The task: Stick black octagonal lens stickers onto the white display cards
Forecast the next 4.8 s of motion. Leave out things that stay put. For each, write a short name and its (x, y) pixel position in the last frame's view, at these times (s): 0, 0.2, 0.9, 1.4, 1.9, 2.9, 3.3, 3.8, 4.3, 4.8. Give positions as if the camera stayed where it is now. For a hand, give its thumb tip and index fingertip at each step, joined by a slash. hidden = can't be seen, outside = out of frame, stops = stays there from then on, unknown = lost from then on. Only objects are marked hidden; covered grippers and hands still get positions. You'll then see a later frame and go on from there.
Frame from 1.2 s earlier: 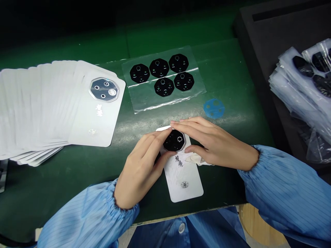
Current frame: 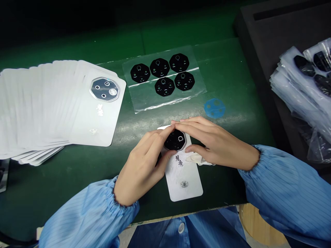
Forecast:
white display card: (180, 165) (180, 165) (181, 164) (180, 164) (180, 164) (180, 165) (177, 166) (176, 167) (172, 167) (162, 183)
black octagonal lens sticker: (174, 140) (174, 140) (174, 140) (174, 139) (174, 140) (175, 140) (173, 140) (172, 139) (168, 141) (170, 158)
left hand: (172, 150)/(176, 125) (171, 150)/(176, 126) (171, 150)/(175, 127) (172, 149)/(174, 125) (172, 148)/(175, 126) (172, 149)/(177, 124) (173, 152)/(167, 120) (176, 155)/(167, 123) (172, 152)/(154, 112) (163, 148)/(159, 153)
right hand: (190, 144)/(171, 127) (190, 145)/(171, 127) (189, 144)/(171, 127) (189, 144)/(170, 128) (189, 145)/(171, 131) (188, 145)/(172, 130) (189, 149)/(169, 143) (188, 145)/(165, 142) (164, 135)/(163, 124) (160, 148)/(168, 151)

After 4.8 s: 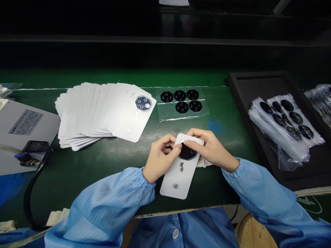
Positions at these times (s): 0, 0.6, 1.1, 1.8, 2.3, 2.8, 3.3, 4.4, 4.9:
white display card: (182, 167) (183, 165) (187, 170) (191, 182) (191, 175) (188, 161) (187, 163) (187, 163) (186, 156)
black octagonal lens sticker: (188, 150) (189, 149) (191, 151) (193, 157) (191, 151) (187, 142) stops
left hand: (183, 144)/(179, 148) (183, 143)/(182, 147) (184, 149)/(186, 147) (186, 158)/(190, 157) (182, 150)/(184, 135) (177, 143)/(185, 134) (186, 152)/(183, 134) (183, 154)/(190, 139) (181, 156)/(190, 136)
right hand: (184, 141)/(187, 146) (189, 139)/(188, 144) (191, 140)/(190, 143) (193, 148)/(198, 151) (194, 141)/(195, 143) (193, 133)/(189, 134) (192, 134)/(183, 132) (191, 136)/(183, 136) (192, 136)/(187, 141)

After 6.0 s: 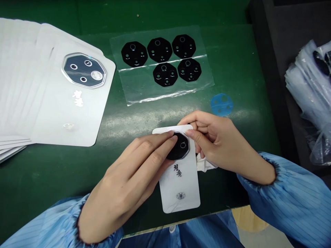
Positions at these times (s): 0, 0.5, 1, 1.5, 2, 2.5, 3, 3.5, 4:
white display card: (177, 169) (184, 177) (186, 184) (183, 177) (181, 171) (181, 171) (180, 172) (183, 175) (183, 175)
black octagonal lens sticker: (176, 146) (178, 149) (178, 153) (177, 149) stops
left hand: (166, 163)/(180, 139) (171, 164)/(185, 135) (169, 170)/(179, 134) (170, 164)/(180, 135) (168, 164)/(179, 138) (169, 165)/(182, 133) (167, 165)/(181, 138) (170, 167)/(179, 139) (169, 163)/(175, 143)

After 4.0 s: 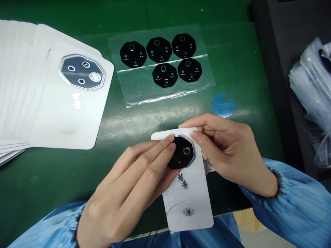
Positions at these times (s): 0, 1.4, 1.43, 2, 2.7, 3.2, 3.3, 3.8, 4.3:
white display card: (183, 180) (178, 173) (178, 173) (176, 176) (176, 181) (176, 179) stops
black octagonal lens sticker: (178, 152) (175, 150) stops
left hand: (169, 167)/(175, 146) (167, 167)/(178, 144) (167, 167)/(178, 143) (167, 166)/(178, 144) (170, 170)/(178, 143) (168, 167)/(176, 143) (169, 167)/(176, 142) (169, 167)/(175, 141) (171, 166)/(176, 139)
right hand: (190, 133)/(182, 135) (185, 134)/(177, 134) (185, 134)/(177, 134) (185, 137)/(177, 136) (196, 142)/(184, 147) (208, 174)/(199, 166) (216, 171)/(205, 169) (219, 188)/(200, 169) (189, 184)/(183, 135)

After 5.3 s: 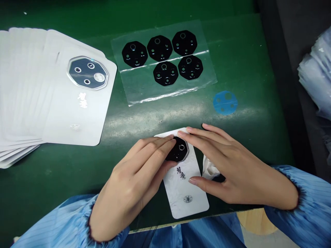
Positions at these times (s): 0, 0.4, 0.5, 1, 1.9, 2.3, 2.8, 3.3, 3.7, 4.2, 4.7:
white display card: (183, 173) (185, 172) (185, 172) (185, 172) (185, 172) (184, 179) (181, 188) (141, 209) outside (137, 246) (166, 207)
black octagonal lens sticker: (175, 149) (176, 149) (176, 148) (177, 148) (177, 149) (176, 150) (173, 154) (161, 164) (160, 202) (171, 191) (196, 153)
left hand: (170, 164)/(179, 142) (173, 162)/(181, 141) (173, 162)/(180, 141) (172, 162)/(180, 143) (175, 163)/(183, 142) (175, 164)/(177, 138) (177, 165)/(170, 135) (153, 164)/(150, 145) (153, 182)/(155, 186) (158, 182)/(157, 187) (169, 189)/(168, 164)
right hand: (192, 176)/(181, 134) (189, 176)/(178, 138) (189, 176)/(179, 138) (189, 176)/(178, 138) (188, 175)/(179, 138) (190, 174)/(172, 155) (185, 160)/(166, 153) (157, 157)/(162, 145) (152, 180)/(165, 181) (162, 168)/(177, 175) (200, 122)/(194, 127)

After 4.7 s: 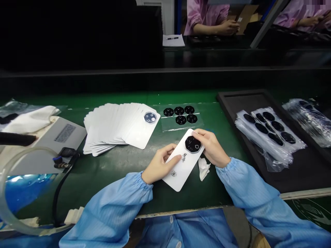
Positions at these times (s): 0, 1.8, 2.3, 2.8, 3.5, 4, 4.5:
white display card: (184, 159) (180, 96) stops
black octagonal lens sticker: (193, 144) (179, 87) stops
small white wiping cloth: (204, 169) (203, 167) (141, 227) (46, 124) (35, 112) (41, 111) (38, 112)
right hand: (193, 132)/(192, 137) (207, 176)/(204, 175) outside (11, 136)/(21, 138) (0, 119)/(13, 117) (12, 120)/(16, 114) (12, 125)/(20, 118)

